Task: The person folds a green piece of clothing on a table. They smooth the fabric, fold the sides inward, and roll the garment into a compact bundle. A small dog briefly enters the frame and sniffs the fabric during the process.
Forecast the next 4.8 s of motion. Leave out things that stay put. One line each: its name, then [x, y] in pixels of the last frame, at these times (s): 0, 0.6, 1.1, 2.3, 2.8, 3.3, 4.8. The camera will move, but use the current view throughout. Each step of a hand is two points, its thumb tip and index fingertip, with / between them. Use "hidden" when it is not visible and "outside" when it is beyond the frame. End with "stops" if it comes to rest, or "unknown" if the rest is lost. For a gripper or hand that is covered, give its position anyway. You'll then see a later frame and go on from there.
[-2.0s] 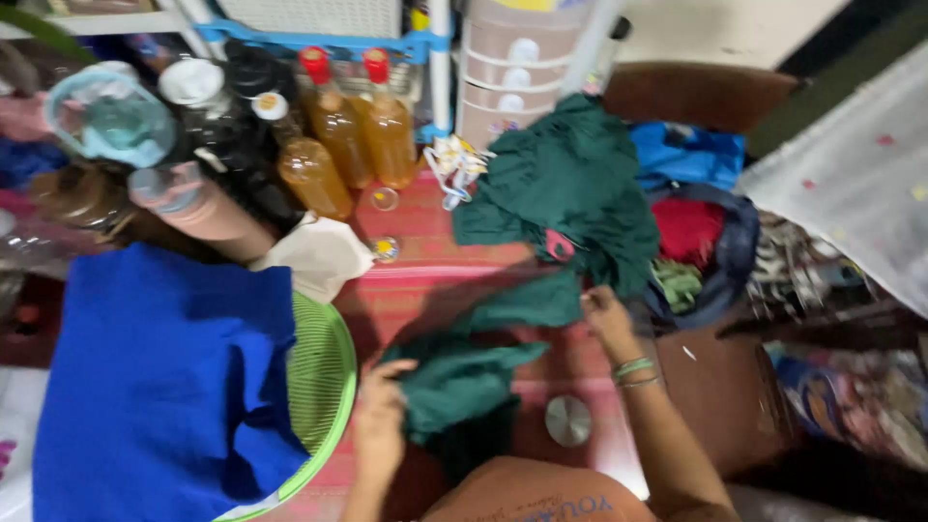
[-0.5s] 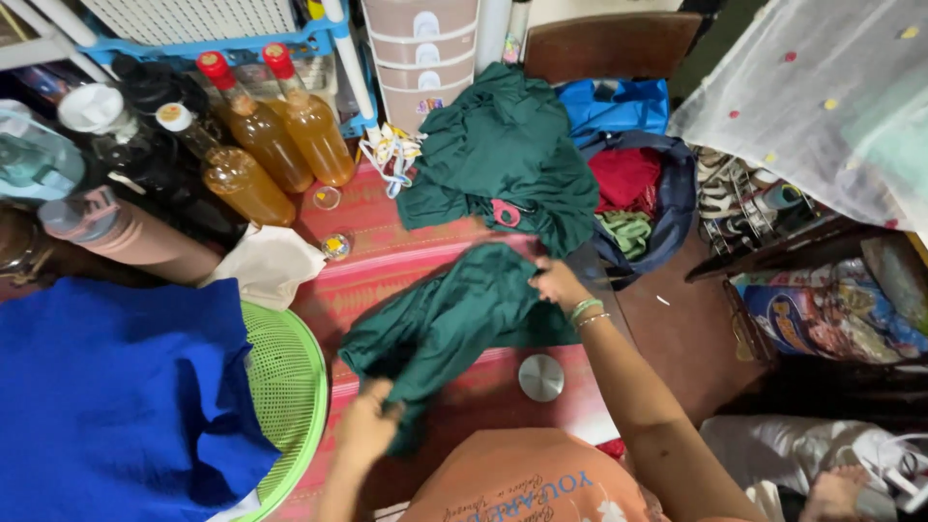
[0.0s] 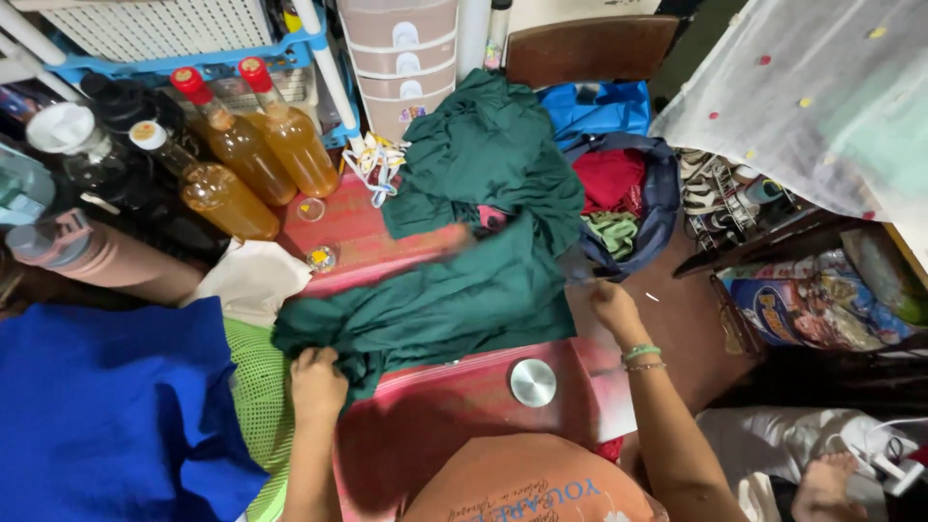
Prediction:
dark green fabric piece: [442, 336] [417, 343] [426, 346] [435, 332] [435, 332] [444, 328] [468, 369]
dark green fabric piece: [457, 290] [425, 302] [443, 309] [470, 289] [450, 217] [456, 263] [456, 263]
left hand: [331, 360]/[333, 351] [354, 367]/[322, 354] [335, 356]/[309, 349] [323, 309]/[319, 314] [318, 306]/[307, 304] [361, 348]/[343, 352] [340, 386]/[315, 379]
right hand: [591, 293]/[586, 289] [515, 284]/[529, 279] [575, 291]/[582, 270] [604, 226]/[598, 217] [580, 211]/[573, 202] [545, 328]/[565, 314] [605, 323]/[607, 336]

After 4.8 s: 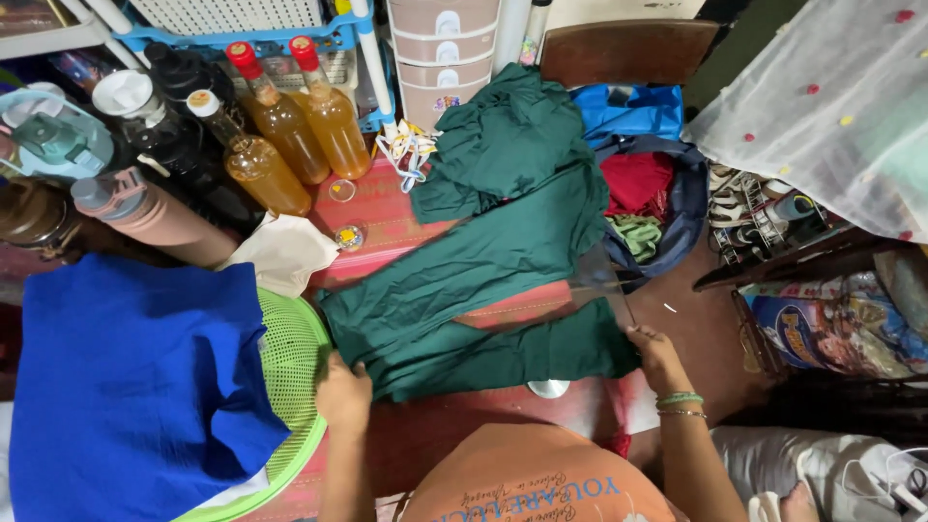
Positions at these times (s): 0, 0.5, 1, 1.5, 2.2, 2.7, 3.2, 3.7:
dark green fabric piece: [486, 358] [486, 357] [477, 355] [463, 346] [408, 303] [428, 304] [409, 314] [423, 346]
dark green fabric piece: [478, 258] [478, 258] [505, 246] [573, 238] [572, 253] [566, 251] [561, 246] [555, 246]
left hand: [360, 365]/[336, 357] [356, 348]/[347, 355] [447, 312]/[414, 294] [544, 399]/[551, 359] [436, 314]/[441, 300] [444, 282]/[440, 274] [490, 305]/[485, 299] [511, 316]/[499, 315]
right hand: [624, 326]/[626, 339] [617, 327]/[618, 327] [535, 333]/[535, 306] [650, 238]/[643, 234] [651, 283]/[656, 283] [610, 320]/[614, 315] [587, 333]/[589, 329] [530, 342]/[527, 313]

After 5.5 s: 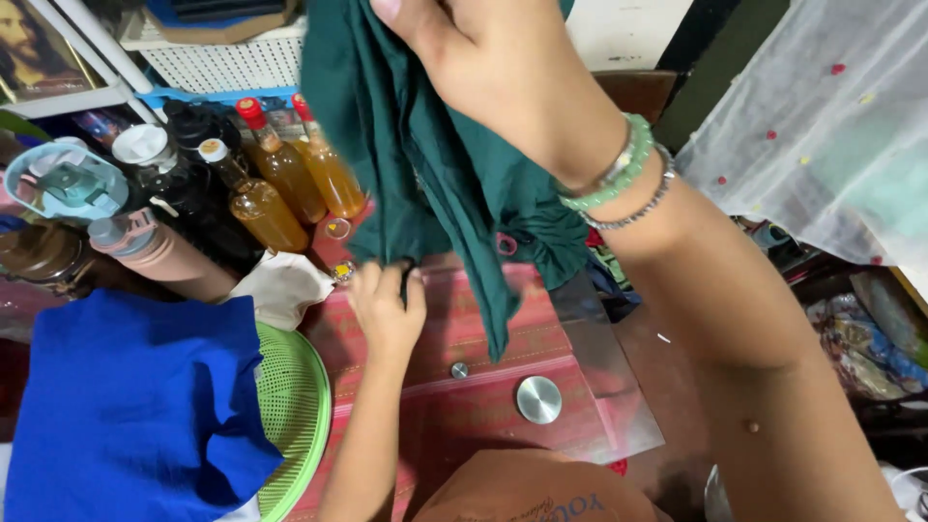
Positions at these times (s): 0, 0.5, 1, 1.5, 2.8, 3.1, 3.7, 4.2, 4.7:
dark green fabric piece: [406, 152] [449, 199] [440, 241] [452, 183] [520, 215] [524, 195] [600, 210] [489, 235] [461, 343]
dark green fabric piece: [464, 174] [489, 205] [462, 254] [459, 163] [536, 229] [543, 208] [591, 187] [489, 223] [462, 334]
left hand: [412, 275]/[407, 264] [444, 327]/[450, 321] [539, 289]/[500, 283] [368, 288]/[364, 270] [517, 334]/[487, 290] [513, 342]/[480, 296] [473, 333]/[465, 314] [323, 260]/[331, 241] [362, 377]/[367, 364]

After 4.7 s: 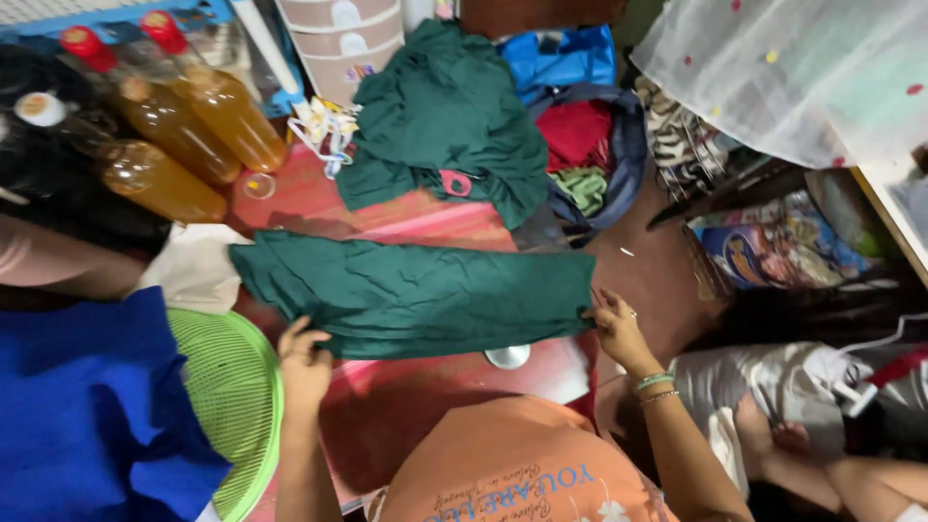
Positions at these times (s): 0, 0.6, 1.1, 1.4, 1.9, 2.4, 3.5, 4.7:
dark green fabric piece: [428, 300] [423, 306] [433, 305] [435, 304] [430, 303] [419, 302] [419, 301] [380, 319]
dark green fabric piece: [428, 290] [424, 298] [432, 296] [433, 295] [430, 294] [420, 294] [420, 293] [380, 308]
left hand: [324, 351]/[327, 337] [325, 333]/[304, 336] [319, 332]/[320, 327] [333, 330]/[328, 328] [338, 354]/[327, 342] [337, 338]/[329, 336] [288, 335]/[277, 342] [493, 342]/[490, 327]
right hand: [597, 326]/[582, 314] [596, 327]/[591, 315] [603, 322]/[595, 309] [601, 321]/[595, 311] [591, 329]/[585, 318] [591, 330]/[585, 318] [583, 330]/[582, 320] [498, 341]/[506, 327]

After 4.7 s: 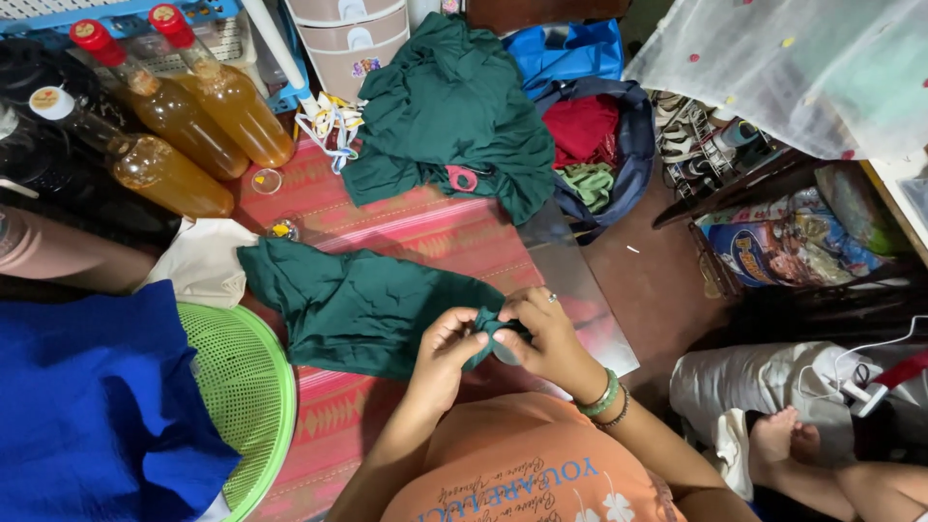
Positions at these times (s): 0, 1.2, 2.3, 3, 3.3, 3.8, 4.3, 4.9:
left hand: [488, 336]/[485, 320] [477, 335]/[478, 332] [449, 361]/[436, 362] [435, 384]/[420, 384] [423, 367]/[412, 361] [425, 366]/[413, 364] [421, 366]/[411, 372] [421, 365]/[408, 371]
right hand: [492, 334]/[500, 321] [504, 349]/[505, 354] [531, 336]/[524, 331] [537, 344]/[543, 334] [533, 333]/[541, 329] [538, 342]/[549, 338] [525, 369]/[536, 364] [533, 362]/[542, 359]

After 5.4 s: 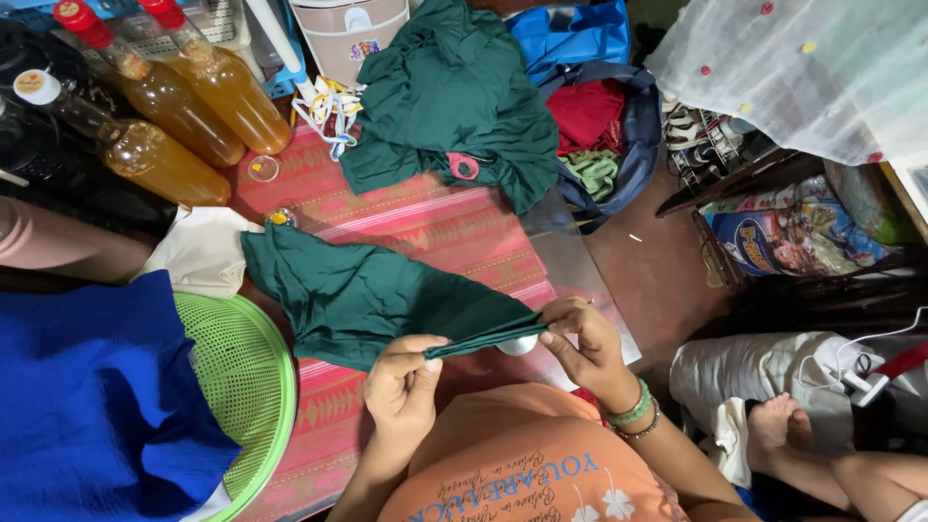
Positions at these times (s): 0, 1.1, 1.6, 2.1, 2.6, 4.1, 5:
dark green fabric piece: [389, 302] [387, 302] [385, 301] [382, 307] [376, 312] [562, 132] [456, 174]
dark green fabric piece: [389, 291] [387, 292] [385, 291] [382, 297] [374, 302] [544, 117] [454, 161]
left hand: [434, 363]/[420, 371] [444, 360]/[447, 361] [432, 347]/[436, 345] [469, 346]/[480, 346] [499, 334]/[503, 324] [477, 315]/[473, 318] [243, 246]/[245, 227]
right hand: [544, 333]/[556, 339] [547, 320]/[544, 320] [539, 356]/[519, 336] [508, 375]/[488, 345] [524, 322]/[517, 312] unknown

